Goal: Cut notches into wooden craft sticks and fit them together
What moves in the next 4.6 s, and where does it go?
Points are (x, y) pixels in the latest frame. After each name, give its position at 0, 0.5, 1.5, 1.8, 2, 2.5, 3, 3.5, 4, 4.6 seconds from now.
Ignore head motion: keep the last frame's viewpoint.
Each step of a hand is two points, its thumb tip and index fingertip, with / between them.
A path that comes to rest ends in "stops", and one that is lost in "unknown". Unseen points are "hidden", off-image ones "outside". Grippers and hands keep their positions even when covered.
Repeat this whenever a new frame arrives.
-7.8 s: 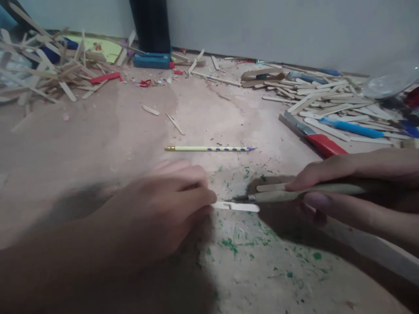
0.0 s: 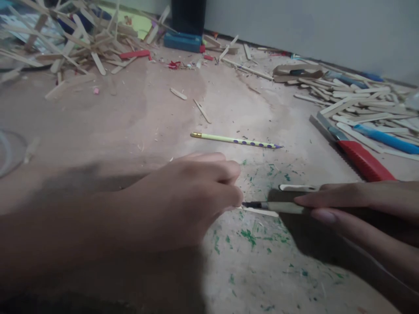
olive-handled craft knife: (318, 209) (309, 208) (307, 206) (306, 207) (307, 206) (314, 205) (316, 209) (319, 203) (314, 206) (312, 207)
notched wooden craft stick: (254, 210) (253, 207) (253, 208) (252, 208) (253, 207) (253, 208) (250, 222) (246, 216) stops
left hand: (224, 192)/(226, 217) (227, 194)/(222, 210) (229, 197)/(222, 209) (231, 198)/(223, 210) (228, 195)/(222, 210) (225, 193)/(221, 210) (223, 187)/(240, 203) (244, 261)/(250, 219) (209, 255)/(258, 227) (213, 266)/(258, 228)
right hand: (310, 208)/(294, 207) (302, 206)/(289, 215) (307, 213)/(292, 215) (310, 213)/(290, 216) (316, 216)/(289, 217) (307, 224)/(275, 200) (303, 227)/(274, 208) (303, 217)/(281, 205) (307, 222)/(280, 204) (306, 219)/(275, 204)

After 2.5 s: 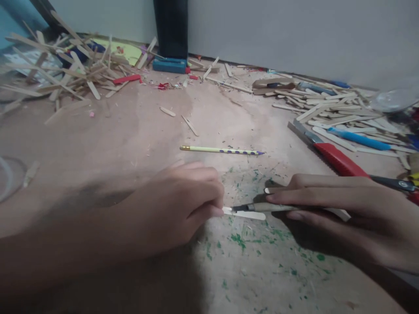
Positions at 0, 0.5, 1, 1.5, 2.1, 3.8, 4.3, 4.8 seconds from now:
olive-handled craft knife: (288, 208) (291, 211) (295, 206) (291, 208) (289, 209) (300, 206) (302, 225) (297, 207)
notched wooden craft stick: (241, 214) (238, 228) (235, 222) (237, 224) (237, 225) (229, 238) (240, 231) (239, 208)
left hand: (216, 202)/(212, 218) (211, 196)/(228, 210) (234, 265)/(239, 225) (203, 264)/(247, 232) (207, 275)/(247, 233) (216, 215)/(224, 225) (212, 205)/(209, 223) (209, 201)/(212, 221)
right hand: (285, 226)/(256, 206) (282, 228)/(257, 213) (283, 219)/(264, 209) (287, 224)/(263, 209) (287, 221)/(256, 209) (295, 219)/(271, 197) (294, 225)/(268, 200) (288, 219)/(260, 209)

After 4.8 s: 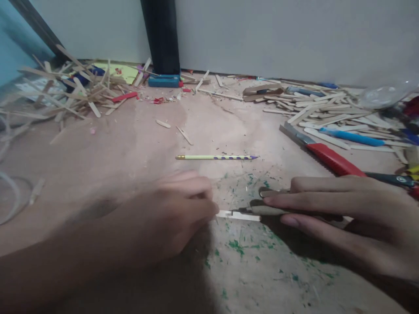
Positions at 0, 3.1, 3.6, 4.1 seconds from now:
olive-handled craft knife: (289, 212) (282, 219) (270, 235) (265, 226)
right hand: (282, 224)/(255, 215) (268, 219)/(292, 231) (260, 243)/(278, 275) (271, 237)/(244, 236)

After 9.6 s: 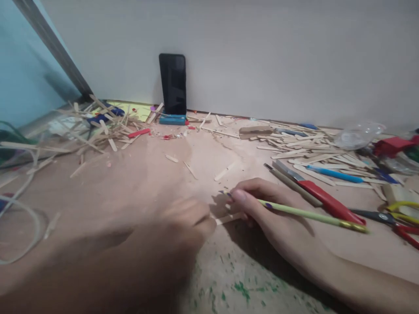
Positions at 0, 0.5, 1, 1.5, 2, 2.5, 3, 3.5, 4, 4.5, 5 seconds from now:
yellow-green pencil with purple spots: (295, 212) (271, 215) (268, 206) (268, 208) (266, 208) (263, 210) (267, 209) (267, 209) (267, 209) (263, 210) (268, 209)
left hand: (219, 241)/(211, 232) (206, 223)/(210, 233) (204, 216)/(205, 226) (207, 220)/(210, 229) (202, 222)/(212, 230) (200, 222)/(212, 230) (204, 218)/(210, 229) (204, 217)/(208, 232) (203, 218)/(208, 232) (205, 218)/(208, 232) (203, 219)/(210, 229)
right hand: (232, 187)/(233, 201) (224, 201)/(252, 224) (222, 201)/(237, 200) (226, 198)/(251, 220) (226, 201)/(255, 219) (226, 201)/(251, 221) (231, 202)/(253, 221) (232, 201)/(253, 218) (231, 199)/(253, 220) (229, 201)/(251, 221) (236, 201)/(256, 220)

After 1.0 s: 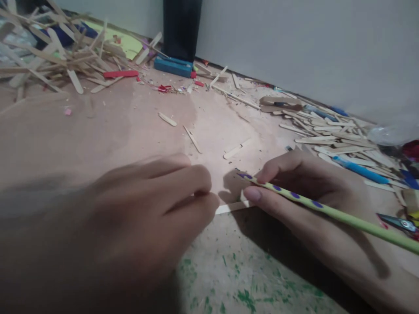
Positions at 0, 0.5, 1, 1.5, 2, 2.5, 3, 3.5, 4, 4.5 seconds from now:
yellow-green pencil with purple spots: (324, 209) (318, 211) (310, 210) (304, 212) (308, 211) (310, 211) (307, 211) (304, 212) (310, 211) (315, 210)
left hand: (209, 209)/(206, 220) (209, 213)/(210, 223) (201, 214)/(213, 224) (198, 214)/(213, 224) (206, 210)/(210, 223) (205, 208)/(208, 227) (204, 210)/(206, 227) (207, 210)/(207, 227) (203, 210)/(210, 223) (200, 210)/(212, 219)
right hand: (236, 189)/(260, 190) (240, 186)/(277, 221) (238, 189)/(282, 220) (239, 189)/(275, 221) (243, 190)/(278, 223) (245, 190)/(278, 219) (244, 187)/(276, 220) (243, 190)/(277, 223) (250, 190)/(283, 221) (253, 191)/(283, 219)

